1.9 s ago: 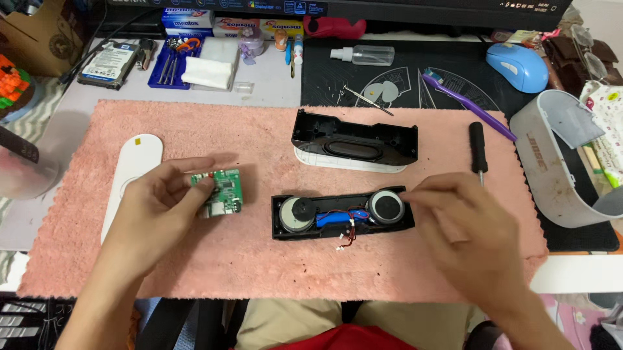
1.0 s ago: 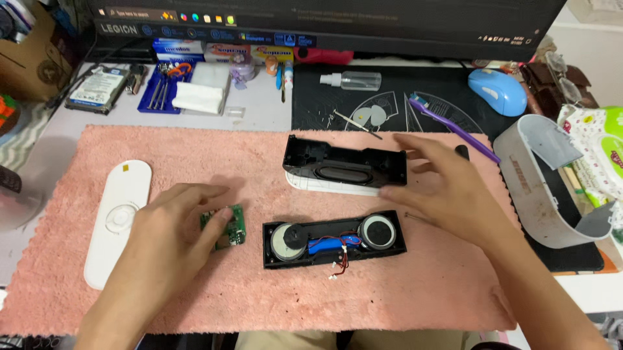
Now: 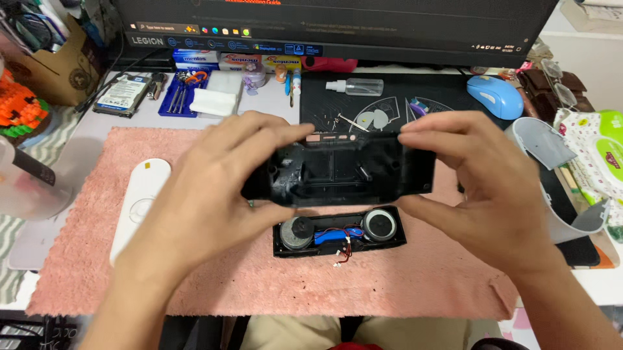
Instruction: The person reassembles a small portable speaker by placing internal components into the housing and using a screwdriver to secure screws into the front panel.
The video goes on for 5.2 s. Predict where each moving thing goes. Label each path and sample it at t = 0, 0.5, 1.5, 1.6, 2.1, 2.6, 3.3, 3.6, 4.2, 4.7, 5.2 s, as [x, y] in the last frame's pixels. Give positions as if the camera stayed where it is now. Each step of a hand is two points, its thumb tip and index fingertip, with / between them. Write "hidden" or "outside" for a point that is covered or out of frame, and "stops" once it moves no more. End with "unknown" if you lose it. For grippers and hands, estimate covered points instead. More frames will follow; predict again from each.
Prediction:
black speaker housing shell: [339, 169] [345, 184] [318, 222] [328, 215] [334, 207] [334, 218] [336, 223] stops
black front panel with two speaker drivers: [339, 231] [339, 231] [339, 231] [339, 231] [339, 231] [339, 231] [339, 231] [339, 231] [339, 231] [341, 246] [341, 247]
left hand: [294, 207]/[310, 130] [307, 221]/[308, 163] [306, 188]/[329, 237] [312, 173]/[340, 213] [286, 243]/[292, 178] [287, 253]/[292, 198] [285, 267]/[292, 203] [288, 260]/[292, 204] [300, 257]/[312, 216] stops
right hand: [395, 189]/[405, 139] [406, 241]/[410, 130] [366, 229]/[341, 168] [373, 241]/[357, 168] [368, 247]/[360, 180] [373, 249]/[357, 191] [394, 246]/[379, 197] [394, 246]/[379, 201] [392, 245]/[379, 209] [396, 247]/[382, 210] [397, 245]/[382, 210]

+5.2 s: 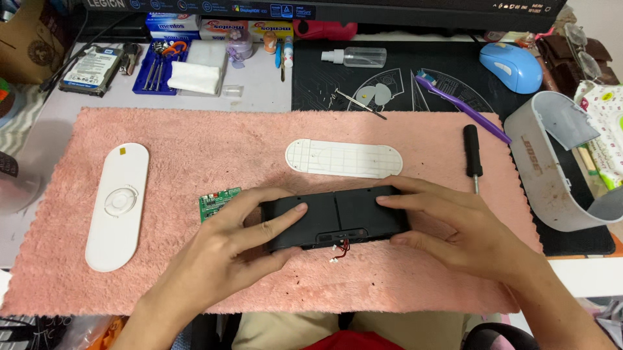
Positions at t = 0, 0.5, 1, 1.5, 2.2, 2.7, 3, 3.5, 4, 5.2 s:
black speaker housing shell: [335, 217] [337, 217] [327, 170] [322, 154] [344, 218] [339, 216] [338, 215] [338, 216] [339, 221] [350, 239]
black front panel with two speaker drivers: [337, 243] [338, 244] [334, 221] [334, 221] hidden hidden hidden [341, 241] [341, 248] hidden
left hand: [294, 253]/[308, 210] [295, 255]/[300, 204] [279, 185]/[284, 150] [260, 131]/[266, 169] [296, 248]/[296, 197] [293, 249]/[291, 197] [291, 248]/[292, 196] [295, 250]/[302, 201] [299, 265]/[297, 206] [304, 282]/[268, 225]
right hand: [399, 240]/[384, 201] [398, 241]/[385, 196] [402, 156]/[375, 143] [408, 124]/[385, 169] [407, 242]/[399, 193] [401, 238]/[389, 195] [398, 234]/[385, 196] [401, 241]/[389, 200] [396, 216]/[390, 219] [410, 257]/[418, 197]

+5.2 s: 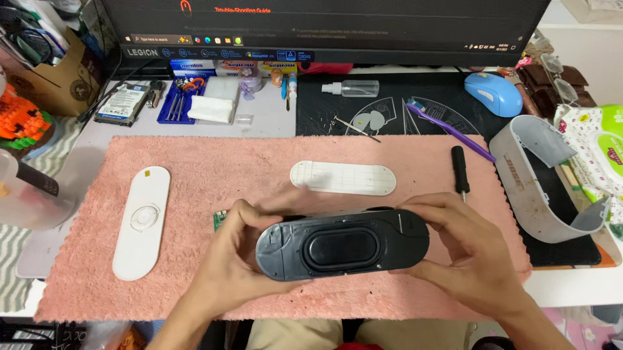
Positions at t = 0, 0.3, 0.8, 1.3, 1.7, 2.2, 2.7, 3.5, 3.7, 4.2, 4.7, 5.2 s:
black speaker housing shell: [343, 245] [337, 255] [309, 271] [317, 269] [327, 267] [342, 266] [337, 250] [335, 252] [330, 242] [326, 232] [318, 227] [320, 228]
black front panel with two speaker drivers: hidden hidden hidden hidden hidden hidden [343, 295] hidden hidden hidden hidden [325, 225]
silver precision screwdriver: [357, 129] [357, 129] [357, 129] [357, 129] [357, 129] [357, 129] [357, 129] [357, 129] [350, 125] [345, 123] hidden hidden
left hand: [303, 281]/[273, 232] [315, 298]/[314, 222] [295, 311]/[287, 243] [301, 312]/[294, 243] [307, 310]/[301, 245] [318, 308]/[314, 239] [316, 284]/[313, 233] [337, 259]/[329, 226] [328, 242]/[308, 198] [334, 252]/[309, 200] [319, 259]/[312, 211] [309, 258]/[314, 252]
right hand: [397, 263]/[402, 209] [390, 268]/[393, 216] [398, 251]/[374, 211] [373, 201]/[363, 166] [381, 188]/[378, 152] [392, 306]/[384, 224] [383, 262]/[379, 221] [342, 192]/[350, 208] [359, 119]/[354, 123] [362, 124]/[358, 129] [362, 121]/[343, 122] [346, 128]/[350, 141]

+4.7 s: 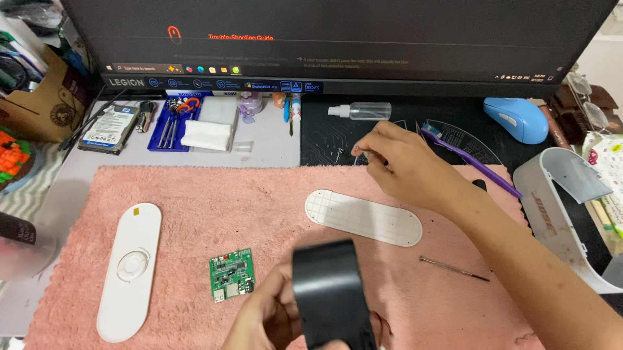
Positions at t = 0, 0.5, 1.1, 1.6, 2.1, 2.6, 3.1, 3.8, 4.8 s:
black speaker housing shell: [331, 297] [336, 311] [282, 286] [280, 294] [277, 294] [285, 294] [291, 290] stops
black front panel with two speaker drivers: hidden [341, 306] [286, 280] [284, 288] [281, 288] [288, 288] [294, 284] stops
silver precision screwdriver: hidden hidden [385, 276] [411, 305] [418, 304] [429, 286] [444, 291] [419, 323] [403, 309]
left hand: [334, 347]/[323, 271] outside/[330, 348] [284, 307]/[281, 296] [282, 306]/[273, 310] [279, 305]/[274, 304] [289, 305]/[281, 305] [298, 297]/[282, 310] [297, 296]/[285, 305] [297, 295]/[287, 303]
right hand: [377, 156]/[355, 156] [356, 158]/[360, 170] [368, 289]/[368, 294] [385, 322]/[359, 334] [369, 348]/[378, 346] outside/[370, 343] outside/[380, 343] [374, 310]/[365, 307] [370, 328]/[366, 311]

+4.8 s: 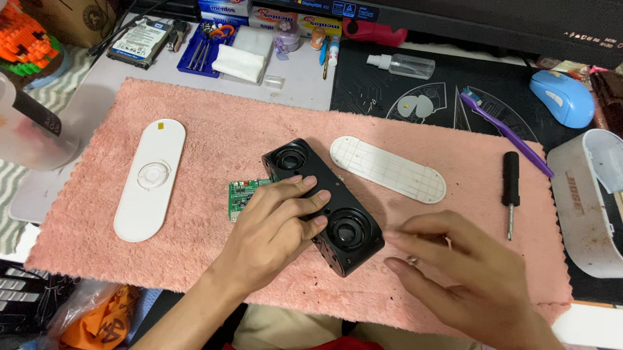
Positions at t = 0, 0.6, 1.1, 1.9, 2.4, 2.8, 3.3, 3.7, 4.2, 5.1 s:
silver precision screwdriver: [424, 252] [423, 211] [415, 211] [403, 219] hidden hidden hidden [397, 239] [419, 257] [417, 269]
right hand: [392, 260]/[391, 242] [418, 200]/[412, 218] [404, 210]/[405, 221] [396, 224]/[381, 219] [406, 222]/[379, 219] [408, 216]/[374, 212] [430, 211]/[386, 231] [444, 214]/[407, 240] [483, 277]/[432, 292] outside/[423, 319]

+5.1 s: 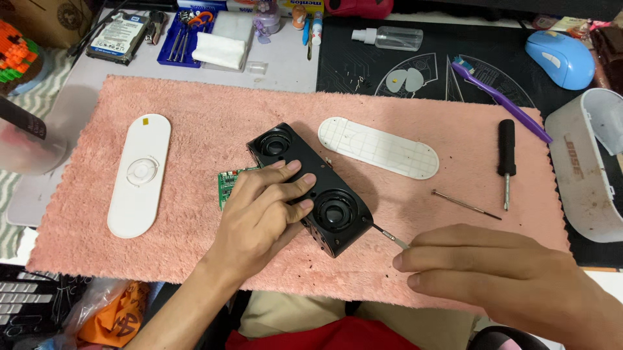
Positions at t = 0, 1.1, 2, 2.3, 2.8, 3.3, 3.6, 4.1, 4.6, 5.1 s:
black speaker housing shell: [308, 193] [308, 193] [309, 193] [309, 194] [310, 196] [308, 195] [308, 196] [307, 197] [305, 205] [298, 203]
black front panel with two speaker drivers: [311, 188] [311, 189] [312, 187] [314, 187] [314, 189] [313, 189] [313, 190] [313, 190] [313, 199] [304, 200]
silver precision screwdriver: [401, 243] [378, 186] hidden hidden hidden hidden hidden [385, 227] [393, 240] [405, 222]
left hand: [307, 208]/[303, 207] [309, 212]/[304, 209] [313, 209]/[305, 209] [326, 214]/[312, 217] [323, 217]/[317, 215] [324, 217]/[321, 219] [324, 219]/[323, 223] [323, 222]/[323, 226] [337, 240]/[327, 249] [343, 250]/[329, 255]
right hand: [455, 327]/[409, 292] [362, 197]/[382, 196] [397, 198]/[433, 206] [368, 212]/[424, 204] [425, 199]/[438, 237] [383, 237]/[421, 223] [392, 230]/[419, 240] [424, 231]/[433, 241] [421, 236]/[440, 254] [418, 226]/[414, 247]

